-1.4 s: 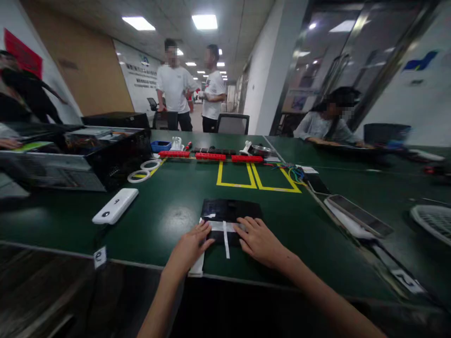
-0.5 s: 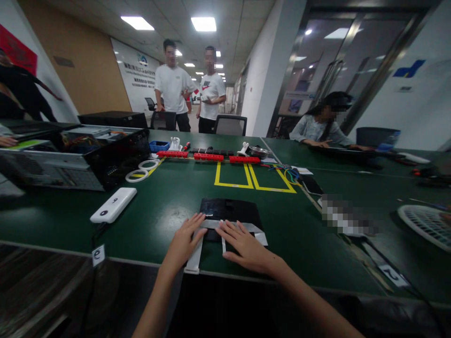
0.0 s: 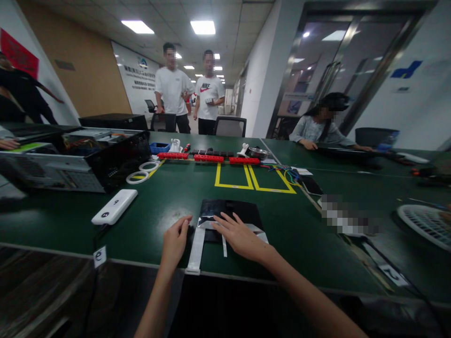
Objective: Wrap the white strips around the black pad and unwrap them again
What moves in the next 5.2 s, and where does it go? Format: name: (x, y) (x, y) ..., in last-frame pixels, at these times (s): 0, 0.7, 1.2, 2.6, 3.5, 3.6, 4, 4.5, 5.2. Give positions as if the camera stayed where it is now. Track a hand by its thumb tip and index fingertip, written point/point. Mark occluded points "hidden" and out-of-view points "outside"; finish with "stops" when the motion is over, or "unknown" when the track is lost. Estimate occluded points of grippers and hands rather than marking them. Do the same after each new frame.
black pad: (232, 216) (273, 214) (297, 214) (300, 216) (247, 217) (242, 217) (232, 218) stops
white ribbon cable strips: (223, 225) (268, 218) (291, 216) (310, 194) (310, 194) (310, 194) (310, 194) (310, 194) (305, 191)
left hand: (187, 220)/(193, 218) (189, 221)/(194, 220) (189, 222)/(195, 220) (189, 222)/(195, 221) (206, 235)/(209, 223) (208, 238)/(211, 223) (207, 237)/(211, 224) (208, 237)/(212, 224) (206, 232)/(208, 219)
right hand: (226, 234)/(211, 226) (268, 227)/(256, 217) (294, 226)/(280, 215) (325, 206)/(321, 201) (242, 234)/(241, 213) (236, 235)/(235, 213) (228, 239)/(223, 213) (248, 210)/(241, 203) (314, 194)/(308, 194)

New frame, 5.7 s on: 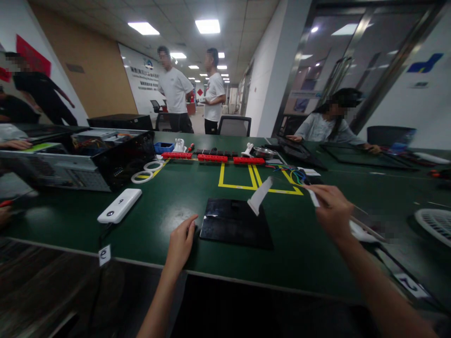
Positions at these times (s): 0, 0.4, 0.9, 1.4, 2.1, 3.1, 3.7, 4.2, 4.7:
black pad: (236, 223) (236, 223) (236, 223) (236, 223) (236, 223) (236, 223) (242, 216) (298, 214) (305, 219)
white ribbon cable strips: (303, 187) (235, 226) (227, 225) (227, 228) (227, 228) (227, 228) (234, 226) (293, 221) (295, 221)
left hand: (193, 223)/(199, 216) (203, 229)/(207, 221) (208, 235)/(214, 227) (210, 237)/(215, 228) (209, 236)/(215, 227) (188, 222)/(193, 217) (189, 222)/(195, 220) stops
right hand: (313, 194)/(301, 186) (247, 232)/(238, 228) (236, 234)/(230, 229) (237, 237)/(230, 233) (232, 252)/(224, 232) (223, 258)/(212, 251) (229, 243)/(221, 223) (290, 233)/(279, 217) (326, 227)/(311, 225)

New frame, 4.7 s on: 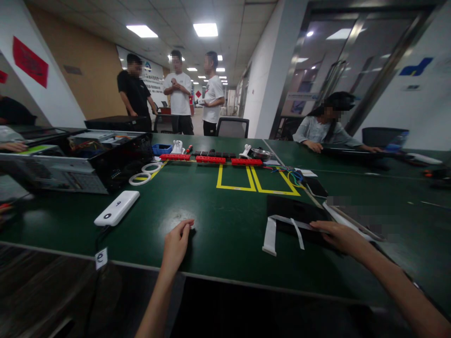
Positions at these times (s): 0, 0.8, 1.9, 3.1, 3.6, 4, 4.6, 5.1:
black pad: (300, 217) (300, 217) (269, 222) (229, 220) stops
white ribbon cable strips: (292, 222) (324, 199) (319, 200) (319, 201) (317, 190) (272, 208) (224, 225) (223, 225)
left hand: (188, 225)/(194, 222) (189, 224)/(194, 222) (193, 226)/(199, 223) (211, 240)/(213, 225) (202, 229)/(205, 218) (192, 224)/(198, 219) (210, 242)/(214, 226) (209, 241)/(213, 227)
right hand: (322, 227)/(308, 225) (347, 201)/(344, 204) (268, 225)/(267, 213) (322, 204)/(326, 197) (336, 201)/(331, 196) (284, 209)/(273, 205) (239, 230)/(229, 223) (239, 233)/(229, 226)

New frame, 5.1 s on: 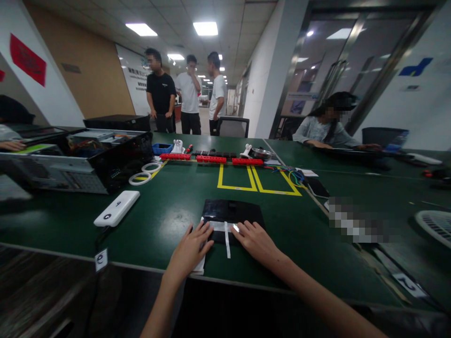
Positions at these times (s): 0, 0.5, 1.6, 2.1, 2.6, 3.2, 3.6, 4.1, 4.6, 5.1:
black pad: (233, 219) (233, 219) (233, 219) (231, 219) (252, 219) (307, 223) (310, 225) (310, 225) (310, 225) (287, 226)
white ribbon cable strips: (225, 226) (226, 227) (224, 227) (221, 227) (246, 226) (305, 229) (304, 229) (328, 205) (330, 201) (330, 201)
left hand: (211, 242)/(215, 227) (209, 239)/(213, 225) (208, 236)/(211, 225) (192, 227)/(198, 223) (191, 227)/(197, 223) (195, 228)/(198, 225) (196, 229)/(200, 226) (197, 230)/(201, 226) stops
right hand: (242, 234)/(231, 227) (240, 235)/(230, 228) (233, 273)/(219, 252) (219, 249)/(206, 237) (244, 233)/(234, 216) (302, 224)/(291, 215) (328, 242)/(310, 230) (351, 213)/(343, 209) (320, 216)/(315, 210) (274, 237)/(277, 219)

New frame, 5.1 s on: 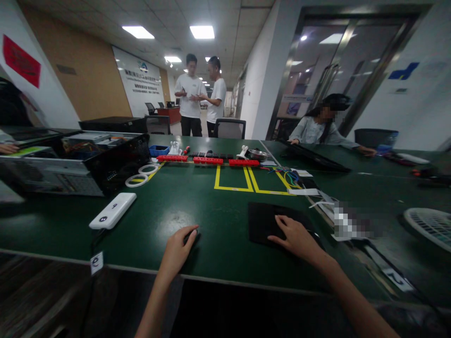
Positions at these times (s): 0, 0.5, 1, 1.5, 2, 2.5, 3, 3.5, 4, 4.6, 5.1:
black pad: (280, 225) (237, 225) (236, 222) stops
white ribbon cable strips: (321, 200) (321, 200) (321, 200) (320, 197) (326, 191) (236, 226) (228, 228) stops
left hand: (196, 232)/(200, 227) (206, 244)/(209, 229) (205, 244)/(210, 229) (205, 242)/(210, 229) (200, 236)/(204, 223) (205, 241)/(211, 228) (207, 245)/(213, 229) (207, 246)/(213, 231) (207, 244)/(213, 232) (205, 242)/(211, 227) (196, 234)/(202, 223)
right hand: (269, 236)/(272, 218) (217, 239)/(226, 215) (300, 202)/(302, 192) (341, 212)/(336, 215) (352, 202)/(345, 198) (260, 230)/(246, 227) (247, 235)/(237, 230) (249, 237)/(236, 234) (224, 265)/(222, 232) (229, 253)/(225, 228) (215, 246)/(209, 220)

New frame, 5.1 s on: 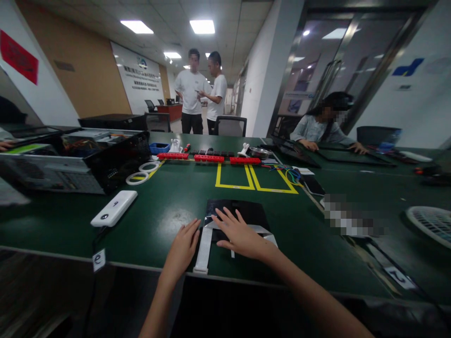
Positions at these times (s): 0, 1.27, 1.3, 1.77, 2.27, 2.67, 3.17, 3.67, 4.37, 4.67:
black pad: (237, 218) (300, 218) (301, 218) (304, 220) (304, 220) (304, 220) (292, 222) (241, 222) (237, 224) (237, 225)
white ribbon cable strips: (230, 227) (299, 225) (301, 225) (303, 224) (306, 218) (328, 197) (324, 196) stops
left hand: (198, 231)/(204, 221) (200, 233)/(204, 225) (200, 233)/(204, 225) (200, 233)/(204, 225) (200, 233)/(204, 226) (200, 233)/(204, 226) (201, 234)/(205, 226) (206, 240)/(209, 227) (206, 242)/(209, 232) (206, 242)/(208, 232)
right hand: (217, 244)/(211, 218) (288, 234)/(276, 212) (289, 235)/(278, 212) (308, 231)/(295, 215) (336, 225)/(328, 221) (344, 211)/(343, 202) (278, 223)/(277, 213) (231, 231)/(229, 216) (244, 220)/(235, 214) (312, 199)/(312, 193)

